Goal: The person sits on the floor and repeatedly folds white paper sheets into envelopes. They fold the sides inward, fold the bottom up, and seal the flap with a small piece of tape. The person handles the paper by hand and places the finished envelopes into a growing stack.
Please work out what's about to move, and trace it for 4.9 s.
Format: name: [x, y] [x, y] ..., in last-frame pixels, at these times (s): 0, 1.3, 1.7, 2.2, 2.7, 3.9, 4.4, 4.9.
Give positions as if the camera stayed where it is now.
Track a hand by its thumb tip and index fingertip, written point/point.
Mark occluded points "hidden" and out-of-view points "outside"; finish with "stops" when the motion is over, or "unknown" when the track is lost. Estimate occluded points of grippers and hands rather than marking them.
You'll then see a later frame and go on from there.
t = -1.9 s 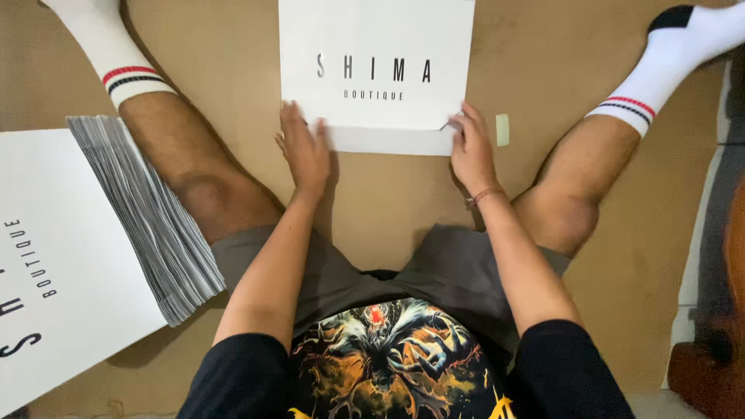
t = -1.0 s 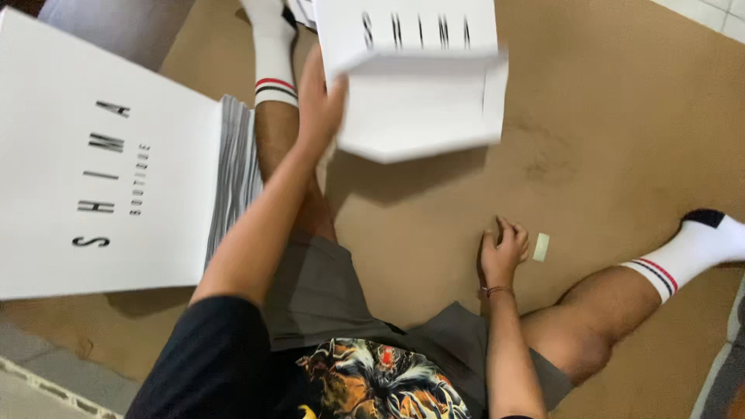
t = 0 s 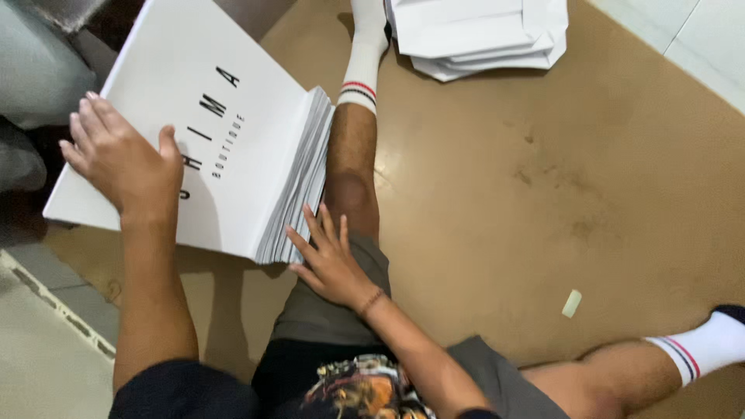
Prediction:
white SHIMA paper bag: [196, 130] [535, 206] [458, 228] [422, 239] [421, 244] [423, 232] [420, 230] [427, 222]
small pale green creasing tool: [572, 304] [572, 304] [572, 304] [572, 304] [572, 304] [555, 264] [540, 273] [590, 306]
left hand: [175, 124]/[86, 96] [461, 175]/[467, 164] [483, 236]/[490, 218] [504, 256]/[520, 245] [505, 249]/[519, 241] [508, 255]/[525, 235] [509, 256]/[525, 222] [503, 250]/[512, 243]
right hand: [291, 265]/[285, 226] [570, 257]/[619, 267] [513, 274]/[535, 271] [527, 260]/[531, 258] [527, 268]/[524, 253] [549, 268]/[550, 261] [530, 282]/[517, 276] [506, 255]/[526, 255]

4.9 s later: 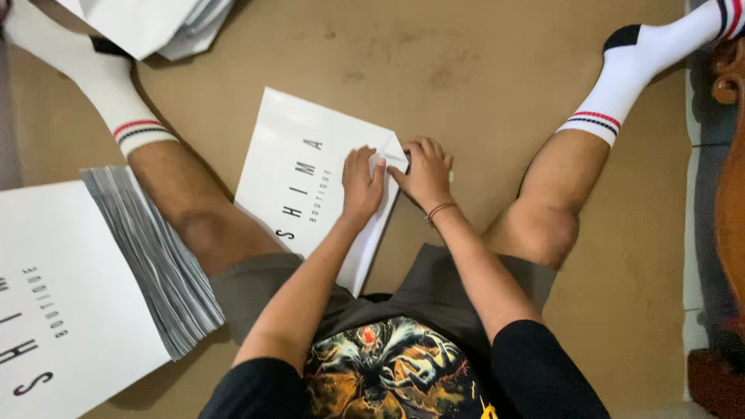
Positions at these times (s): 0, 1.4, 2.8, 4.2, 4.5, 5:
white SHIMA paper bag: [317, 184] [328, 160] [321, 122] [321, 116] [321, 118] [316, 113]
small pale green creasing tool: [451, 176] [451, 176] [451, 176] [402, 123] [398, 180] [420, 193]
left hand: [378, 164]/[380, 152] [307, 246]/[297, 227] [395, 181]/[374, 157] [408, 173]/[385, 130] [391, 153]/[386, 136] [281, 197]/[268, 175]
right hand: [379, 168]/[401, 151] [389, 231]/[393, 211] [403, 162]/[410, 161] [401, 129]/[401, 126] [407, 194]/[401, 196] [395, 205]/[388, 198]

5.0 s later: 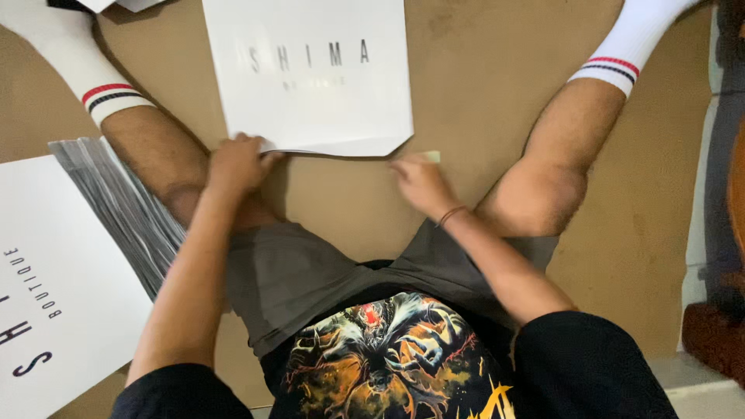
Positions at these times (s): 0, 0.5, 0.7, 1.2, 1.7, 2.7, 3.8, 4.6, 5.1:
white SHIMA paper bag: [314, 64] [307, 88] [311, 91] [310, 92] [308, 92] [307, 82] [385, 84] [356, 86] [388, 90]
small pale green creasing tool: [430, 157] [430, 157] [430, 157] [430, 157] [426, 165] [447, 132] stops
left hand: [279, 161]/[264, 136] [376, 175]/[345, 116] [380, 182]/[344, 114] [381, 174]/[344, 112] [375, 151]/[338, 108] [369, 152]/[338, 115] [356, 194]/[367, 177] [340, 194]/[319, 148] [381, 212]/[380, 198]
right hand: [402, 170]/[394, 162] [408, 149]/[391, 145] [398, 175]/[396, 169] [380, 161]/[391, 154] [434, 172]/[427, 157] [407, 150]/[395, 143] [404, 195]/[413, 176] [428, 170]/[438, 155] [395, 200]/[378, 178]

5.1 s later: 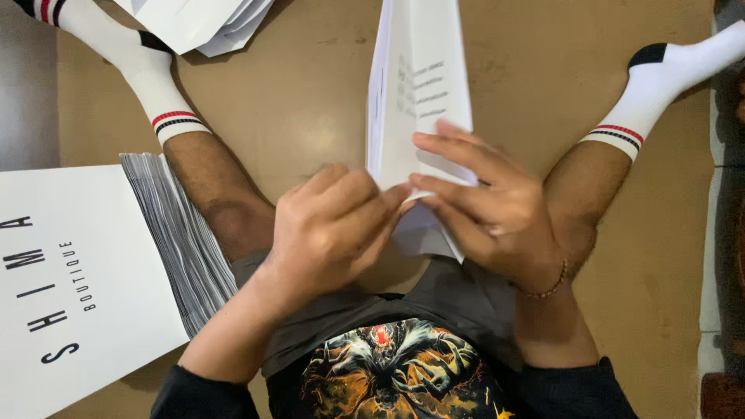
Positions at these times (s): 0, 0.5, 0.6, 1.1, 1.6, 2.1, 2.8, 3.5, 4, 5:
white SHIMA paper bag: [417, 116] [354, 131] [354, 131] [348, 126] [346, 125] [341, 121] [342, 122] [375, 113] [387, 121] [378, 134]
small pale green creasing tool: [457, 172] [457, 172] [457, 172] [457, 172] [457, 172] [457, 172] [392, 208] [414, 207] [414, 207] [422, 210]
left hand: [406, 209]/[406, 198] [345, 161]/[308, 149] [330, 165]/[293, 153] [410, 174]/[407, 150] [411, 176]/[410, 154] [408, 174]/[402, 151] [400, 169]/[398, 146] [313, 190]/[309, 157] [328, 149]/[307, 140] [357, 152]/[344, 151]
right hand: [417, 203]/[404, 186] [429, 170]/[435, 174] [424, 178]/[430, 182] [424, 196]/[420, 179] [428, 179]/[424, 178] [453, 175]/[452, 163] [400, 219]/[389, 211] [453, 174]/[436, 146] [452, 139]/[458, 140] [429, 234]/[427, 217]

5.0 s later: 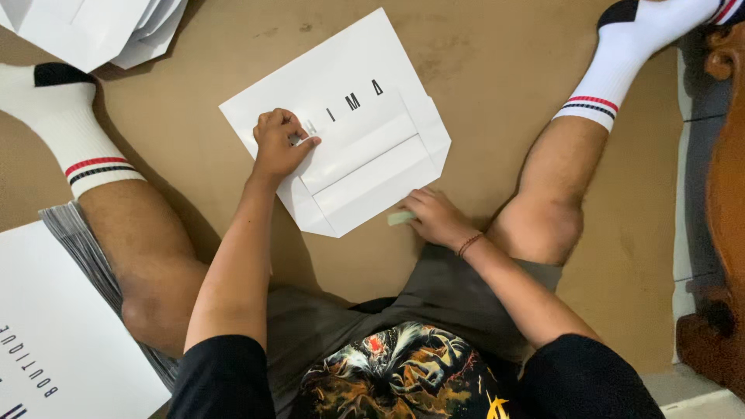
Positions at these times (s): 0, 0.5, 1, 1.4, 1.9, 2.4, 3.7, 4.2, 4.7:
white SHIMA paper bag: [340, 122] [338, 125] [354, 134] [350, 135] [352, 139] [340, 130] [342, 129] [322, 125] [244, 150]
small pale green creasing tool: [402, 218] [422, 61] [370, 188] [358, 247] [421, 192] [476, 143] stops
left hand: [320, 146]/[305, 146] [327, 163]/[321, 173] [329, 161]/[324, 170] [363, 182]/[322, 154] [301, 192]/[292, 169] [242, 184]/[263, 163] [331, 185]/[285, 155] [250, 173]/[221, 157] [203, 174]/[168, 145]
right hand: [407, 224]/[403, 207] [428, 69]/[428, 65] [376, 193]/[370, 196] [366, 253]/[356, 257] [444, 112]/[447, 85] [413, 194]/[403, 148] [373, 178]/[386, 143] [414, 177]/[413, 166] [415, 180]/[415, 144]

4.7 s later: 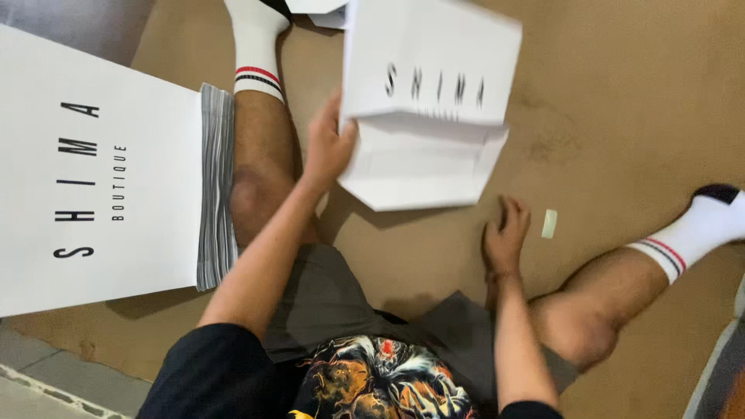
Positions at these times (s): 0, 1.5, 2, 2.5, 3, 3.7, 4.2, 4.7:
white SHIMA paper bag: [425, 102] outside stops
white SHIMA paper bag: [82, 175] [228, 104] [461, 167] [387, 207] [391, 210] [393, 198] [390, 194] [390, 192]
small pale green creasing tool: [549, 223] [549, 223] [549, 223] [549, 223] [549, 223] [552, 221] [485, 208] hidden
left hand: [355, 118]/[346, 84] [213, 146]/[206, 155] [420, 131]/[413, 117] [465, 198]/[479, 181] [469, 193]/[483, 181] [476, 197]/[489, 186] [473, 206]/[483, 173] [487, 207]/[486, 198]
right hand: [492, 225]/[507, 196] [446, 213]/[457, 191] [535, 196]/[558, 186] [468, 218]/[477, 205] [495, 209]/[486, 193] [551, 226]/[562, 212] [499, 209]/[484, 208] [472, 215]/[490, 208]

